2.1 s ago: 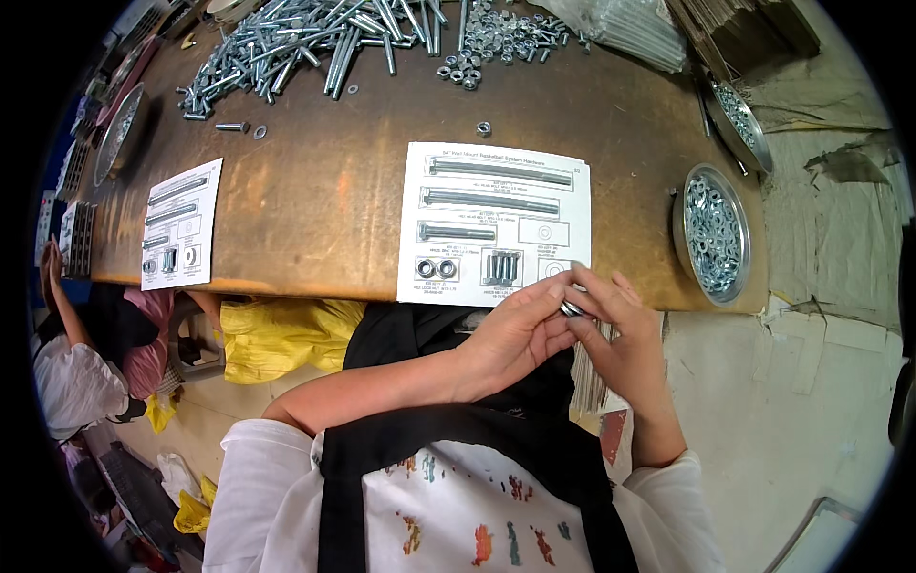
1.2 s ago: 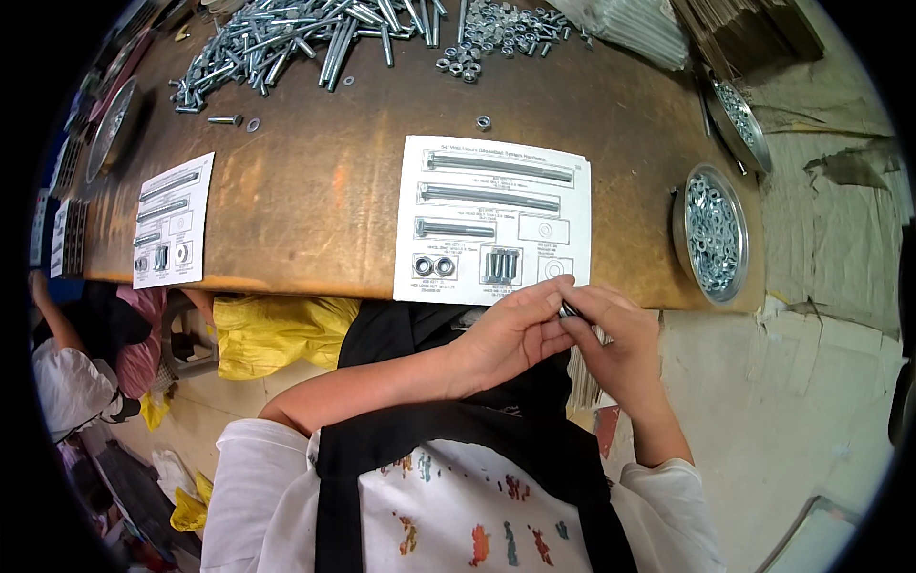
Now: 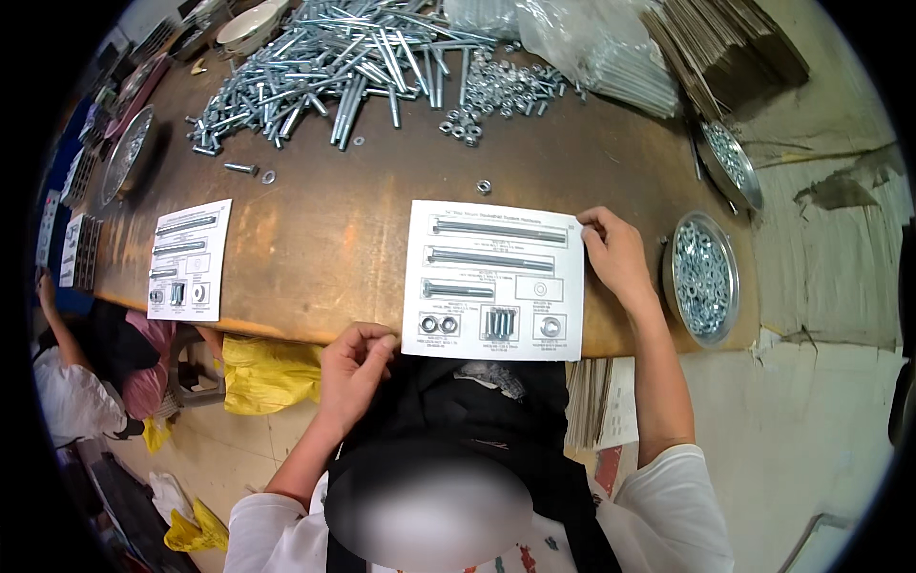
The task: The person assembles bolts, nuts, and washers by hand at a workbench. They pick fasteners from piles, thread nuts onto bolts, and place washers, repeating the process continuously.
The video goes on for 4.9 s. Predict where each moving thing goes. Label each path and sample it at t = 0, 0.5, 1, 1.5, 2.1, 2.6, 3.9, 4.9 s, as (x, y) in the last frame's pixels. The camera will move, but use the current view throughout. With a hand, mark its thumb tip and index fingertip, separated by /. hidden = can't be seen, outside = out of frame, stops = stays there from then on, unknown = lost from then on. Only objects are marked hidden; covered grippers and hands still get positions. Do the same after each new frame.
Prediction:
stack of metal washers: (550, 327) (498, 339) (349, 294) (322, 287) (207, 306) (180, 289) stops
printed hardware card: (494, 281) (429, 296) (300, 268) (282, 259) (200, 276) (190, 265) (174, 256) (174, 256)
left hand: (391, 341)/(395, 339) (358, 353)/(361, 350) (243, 325)/(252, 325) (239, 323)/(249, 327) (175, 327)/(183, 327) (145, 316)/(152, 320) (418, 271)/(421, 252) (242, 176)/(243, 168)
right hand: (588, 231)/(585, 221) (537, 234)/(532, 229) (392, 188)/(386, 187) (371, 182)/(368, 182) (270, 210)/(264, 206) (241, 195)/(238, 187) (513, 273)/(517, 253) (580, 244)/(577, 236)

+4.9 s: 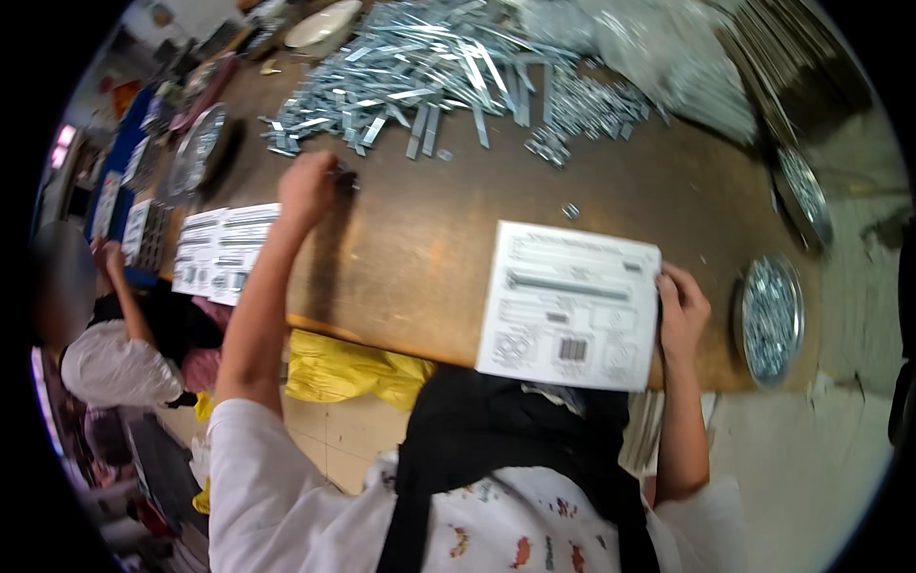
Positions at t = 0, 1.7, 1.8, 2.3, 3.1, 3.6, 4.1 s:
short hex bolt: (341, 176) (546, 314) stops
long hex bolt: hidden hidden hidden (737, 173) (582, 258) (592, 259) (592, 259)
hex lock nut: (570, 211) (570, 211) (570, 211) (570, 211) (570, 211) (573, 208) (530, 347)
hex lock nut: hidden hidden hidden hidden hidden (563, 149) (517, 344)
left hand: (330, 174)/(331, 167) (474, 307)/(473, 281) (470, 309)/(469, 285) (486, 299)/(487, 277) (521, 261)/(524, 244) (556, 163)/(554, 155) (506, 350)/(508, 338)
right hand: (663, 279)/(662, 269) (760, 199)/(764, 198) (756, 188)/(758, 190) (737, 227)/(735, 209) (642, 276)/(641, 264) (573, 211)/(576, 201) (533, 362)/(534, 341)

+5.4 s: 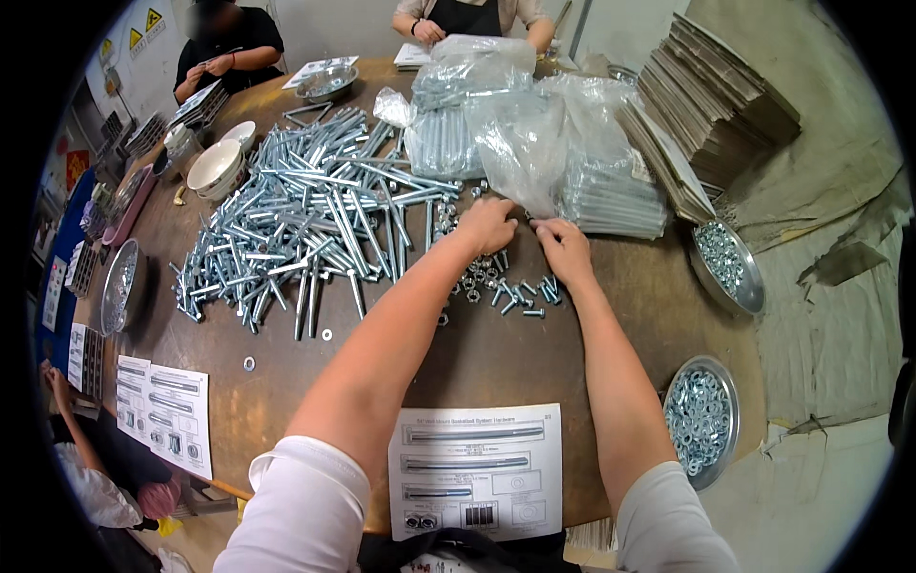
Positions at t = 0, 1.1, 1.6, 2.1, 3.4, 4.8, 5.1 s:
bunch of small screws: (535, 222) (555, 351) (555, 358) stops
small screw: hidden (524, 392) (487, 516) (473, 519) stops
small screw: hidden (568, 366) (494, 509) (481, 517) stops
small screw: hidden hidden hidden (530, 378) (488, 472) (481, 509) (483, 515)
small screw: hidden hidden hidden (550, 364) (507, 487) (488, 507) (488, 512)
left hand: (510, 221)/(510, 206) (515, 395)/(510, 386) (492, 519)/(481, 509) (521, 376)/(518, 371) (474, 470)/(473, 458) (478, 518)/(479, 497) (461, 531)/(456, 503)
right hand: (538, 229)/(534, 225) (570, 360)/(575, 346) (501, 494)/(502, 480) (557, 364)/(558, 354) (518, 476)/(518, 470) (499, 499)/(497, 492) (632, 447)/(632, 432)

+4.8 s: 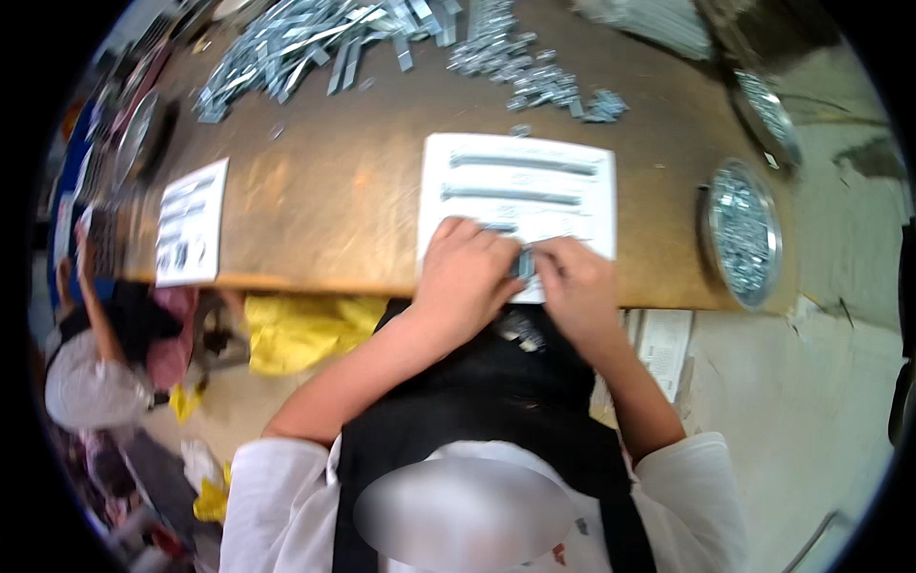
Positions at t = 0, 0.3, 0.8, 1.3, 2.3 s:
stack of metal washers: hidden hidden (701, 184) (583, 279) (586, 235)
left hand: (513, 284)/(517, 250) (495, 293)/(492, 244) (511, 287)/(523, 267) (592, 230)/(621, 244) (567, 197)/(604, 201)
right hand: (540, 258)/(538, 248) (683, 216)/(682, 201) (699, 191)/(703, 185) (633, 261)/(636, 245) (588, 254)/(599, 237)

